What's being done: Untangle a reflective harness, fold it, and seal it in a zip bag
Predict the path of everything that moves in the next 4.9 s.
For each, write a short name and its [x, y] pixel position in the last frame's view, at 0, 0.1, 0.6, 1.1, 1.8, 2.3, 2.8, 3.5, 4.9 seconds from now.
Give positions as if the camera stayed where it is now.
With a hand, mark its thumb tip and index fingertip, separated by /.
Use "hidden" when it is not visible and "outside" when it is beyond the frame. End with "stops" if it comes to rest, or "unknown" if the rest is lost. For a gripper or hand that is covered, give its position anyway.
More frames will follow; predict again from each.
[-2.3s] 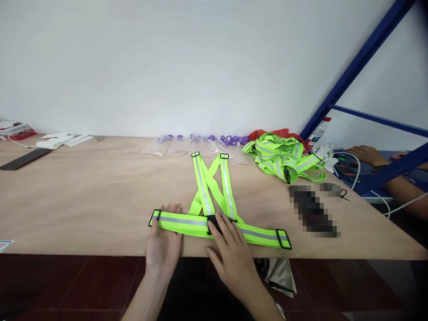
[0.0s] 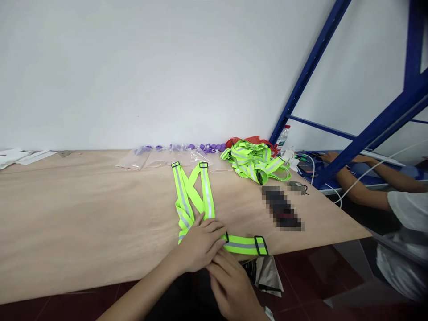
neon green reflective harness: [199, 214] [198, 215] [197, 214] [198, 214] [205, 206] [204, 205] [203, 204] [197, 200] [196, 204]
left hand: [223, 241]/[234, 231] [222, 244]/[234, 232] [218, 248]/[231, 240] [215, 249]/[225, 247] [211, 243]/[228, 232] [214, 239]/[228, 231] [214, 243]/[229, 230] [221, 252]/[222, 249] [216, 267]/[219, 252]
right hand: [216, 272]/[198, 259] [236, 270]/[219, 259] [242, 240]/[239, 229] [247, 246]/[256, 237] [252, 220]/[256, 215] [253, 219]/[254, 209] [254, 212]/[257, 204] [203, 224]/[201, 229] [196, 227]/[193, 234]

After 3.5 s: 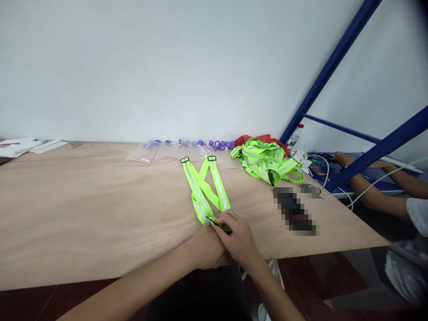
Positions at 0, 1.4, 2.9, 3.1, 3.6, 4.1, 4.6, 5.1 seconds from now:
neon green reflective harness: [209, 198] [209, 202] [214, 208] [216, 209] [212, 205] [215, 206] stops
left hand: [233, 251]/[233, 248] [229, 266]/[231, 251] [208, 254]/[218, 243] [218, 262]/[222, 236] [233, 268]/[227, 235] [229, 256]/[226, 229] stops
right hand: [217, 223]/[215, 228] [210, 226]/[207, 233] [230, 241]/[222, 238] [228, 245]/[221, 241] [213, 223]/[207, 222] [202, 213]/[193, 204] [197, 205]/[198, 186] [209, 184]/[204, 176]

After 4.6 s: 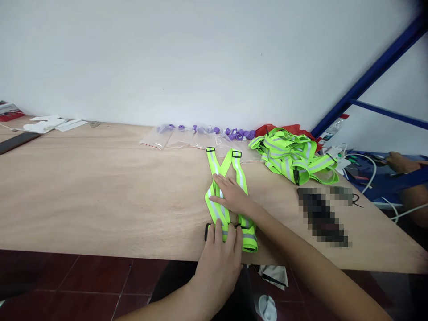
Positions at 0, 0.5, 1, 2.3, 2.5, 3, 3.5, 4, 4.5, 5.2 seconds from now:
neon green reflective harness: [229, 202] [230, 203] [231, 203] [231, 203] [231, 202] [229, 204] [230, 204] [232, 207] [233, 213] [233, 212]
left hand: [241, 256]/[240, 227] [241, 255]/[240, 228] [241, 255]/[240, 228] [241, 258]/[239, 229] [241, 263]/[239, 230] [241, 264]/[238, 234] [240, 265]/[238, 232] [229, 258]/[240, 232] [215, 261]/[238, 241] [227, 252]/[235, 238]
right hand: [209, 197]/[211, 176] [223, 176]/[218, 166] [223, 173]/[217, 165] [222, 181]/[217, 161] [223, 180]/[217, 162] [212, 195]/[206, 181] [238, 200]/[231, 183] [246, 263]/[239, 241] [252, 269]/[242, 256] [251, 257]/[242, 241]

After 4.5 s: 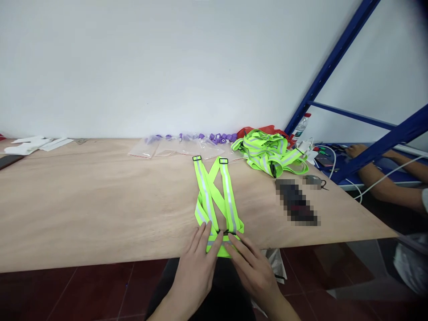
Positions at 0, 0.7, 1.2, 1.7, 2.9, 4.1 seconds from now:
left hand: [205, 254]/[224, 232] [214, 243]/[221, 230] [219, 212]/[214, 220] [219, 209]/[215, 211] [211, 212]/[214, 206] [212, 219]/[214, 207]
right hand: [237, 255]/[224, 243] [234, 243]/[224, 230] [230, 216]/[226, 210] [228, 213]/[227, 211] [214, 237]/[211, 213] [223, 234]/[215, 217]

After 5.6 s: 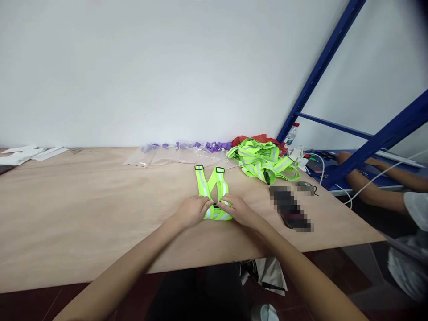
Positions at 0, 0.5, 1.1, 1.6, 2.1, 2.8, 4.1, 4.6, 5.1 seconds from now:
left hand: [212, 201]/[208, 209] [209, 195]/[208, 197] [207, 200]/[211, 199] [212, 221]/[212, 210] [210, 224]/[214, 212] [211, 201]/[208, 202] [210, 212]/[209, 201] [216, 208]/[210, 201] [215, 185]/[212, 189]
right hand: [217, 202]/[222, 210] [217, 195]/[216, 198] [220, 217]/[217, 205] [223, 217]/[218, 207] [226, 223]/[222, 213] [222, 201]/[220, 201] [225, 215]/[220, 196] [226, 205]/[223, 196] [226, 189]/[225, 193]

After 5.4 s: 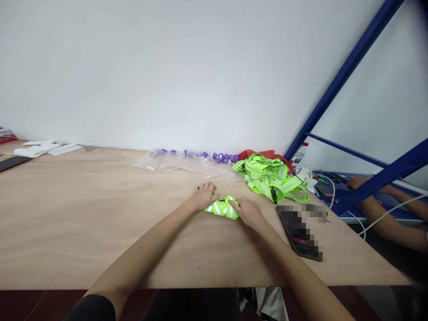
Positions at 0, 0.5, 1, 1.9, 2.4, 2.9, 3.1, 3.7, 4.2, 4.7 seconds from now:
neon green reflective harness: [222, 207] [223, 207] [226, 205] [222, 206] [219, 205] [218, 204] [216, 205] [214, 204] stops
left hand: [219, 194]/[216, 191] [219, 195]/[214, 193] [223, 215]/[221, 200] [222, 213]/[221, 202] [216, 213]/[218, 202] [213, 212]/[216, 206] [211, 212]/[215, 206] [209, 212]/[212, 206] [208, 212]/[213, 202] [141, 173]/[146, 169]
right hand: [230, 199]/[235, 207] [223, 215]/[225, 202] [227, 209]/[226, 202] [217, 216]/[216, 190] [215, 213]/[212, 191] [213, 214]/[210, 196] [214, 213]/[210, 197] stops

